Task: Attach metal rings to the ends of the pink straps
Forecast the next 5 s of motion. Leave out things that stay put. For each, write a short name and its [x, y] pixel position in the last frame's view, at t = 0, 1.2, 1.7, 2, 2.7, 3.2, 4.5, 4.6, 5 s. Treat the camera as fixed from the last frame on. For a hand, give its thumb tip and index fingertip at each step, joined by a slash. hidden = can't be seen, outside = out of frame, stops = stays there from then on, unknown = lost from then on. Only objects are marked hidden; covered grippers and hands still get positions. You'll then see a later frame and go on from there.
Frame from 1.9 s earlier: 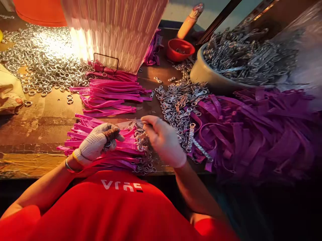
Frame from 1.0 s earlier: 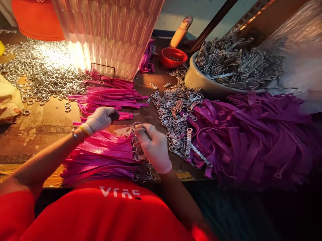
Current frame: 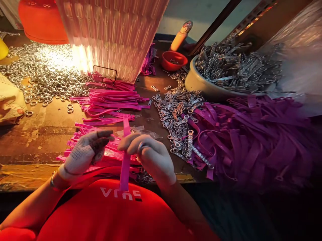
pink strap: [126, 153] [107, 167] [106, 173] [112, 157] hidden hidden hidden hidden hidden
metal ring with clasp: [126, 142] [120, 149] [124, 155] [127, 151] hidden hidden hidden hidden hidden
metal ring with clasp: hidden hidden hidden hidden [111, 139] [115, 140] [120, 147] [119, 141] [103, 121]
left hand: [111, 139]/[113, 138] [120, 157]/[116, 161] [124, 157]/[120, 164] unknown
right hand: [135, 145]/[127, 154] [125, 148]/[121, 142] [125, 158]/[128, 153] [124, 157]/[131, 152] [173, 124]/[174, 123] unknown

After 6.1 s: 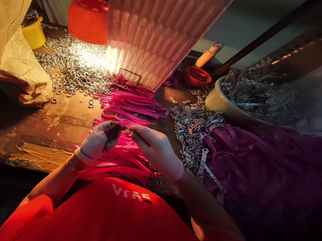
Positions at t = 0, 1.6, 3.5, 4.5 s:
pink strap: [124, 129] [133, 143] hidden hidden
pink strap: hidden hidden [129, 120] [136, 152]
metal ring with clasp: [129, 133] [158, 152] hidden hidden
metal ring with clasp: hidden hidden [155, 150] [127, 164]
left hand: [122, 124]/[120, 132] [109, 139]/[112, 138] [144, 121]/[145, 121] [133, 139]/[131, 143]
right hand: [132, 135]/[126, 130] [156, 159]/[161, 158] [157, 153]/[153, 148] [132, 168]/[131, 175]

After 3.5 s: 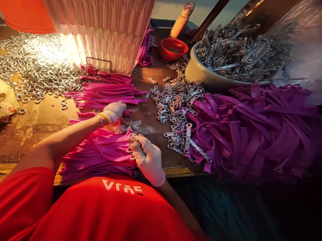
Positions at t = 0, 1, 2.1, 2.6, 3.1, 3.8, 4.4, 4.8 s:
pink strap: [108, 115] [107, 150] [108, 162] [111, 162] [106, 146] hidden hidden hidden
metal ring with clasp: [135, 140] [104, 164] [112, 141] [114, 146] [134, 148] hidden hidden hidden
metal ring with clasp: hidden hidden hidden hidden hidden [136, 125] [113, 140] [117, 145]
left hand: [123, 112]/[124, 112] [101, 138]/[100, 142] [110, 153]/[108, 158] [110, 156]/[110, 159] [85, 127]/[90, 123] [107, 138]/[111, 128] [115, 143]/[115, 145] [118, 145]/[116, 138]
right hand: [132, 145]/[129, 140] [101, 169]/[102, 176] [114, 149]/[110, 138] [111, 154]/[116, 148] [151, 130]/[151, 127] [149, 121]/[144, 116] [119, 142]/[115, 136] [115, 150]/[120, 152]

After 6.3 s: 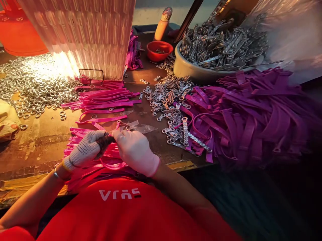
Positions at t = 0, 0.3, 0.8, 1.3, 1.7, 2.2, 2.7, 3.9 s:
pink strap: [107, 133] [105, 136] [97, 144] [97, 147] hidden hidden hidden hidden
pink strap: hidden hidden hidden hidden [99, 121] [99, 121] [99, 121] [101, 114]
metal ring with clasp: [113, 135] [110, 141] [111, 147] [120, 147] hidden hidden hidden hidden
metal ring with clasp: hidden hidden hidden hidden [157, 116] [157, 119] [110, 143] [136, 127]
left hand: [113, 137]/[106, 148] [108, 150]/[109, 154] [109, 152]/[109, 155] [84, 145]/[83, 144] [94, 140]/[98, 129] [99, 150]/[96, 134] [101, 155]/[99, 140] [125, 115]/[124, 117]
right hand: [118, 138]/[115, 134] [117, 144]/[113, 139] [115, 151]/[114, 143] [115, 153]/[121, 146] [161, 121]/[155, 117] [157, 120]/[157, 120] [112, 151]/[110, 140] [138, 131]/[133, 125]

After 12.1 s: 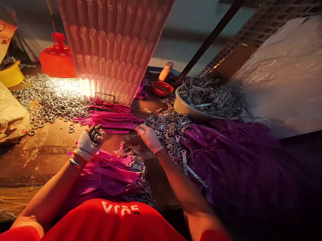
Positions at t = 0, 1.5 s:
handful of metal rings: [96, 136] [112, 157]
left hand: [98, 128]/[101, 127] [125, 147]/[120, 154]
right hand: [134, 128]/[133, 134] [130, 148]/[125, 146]

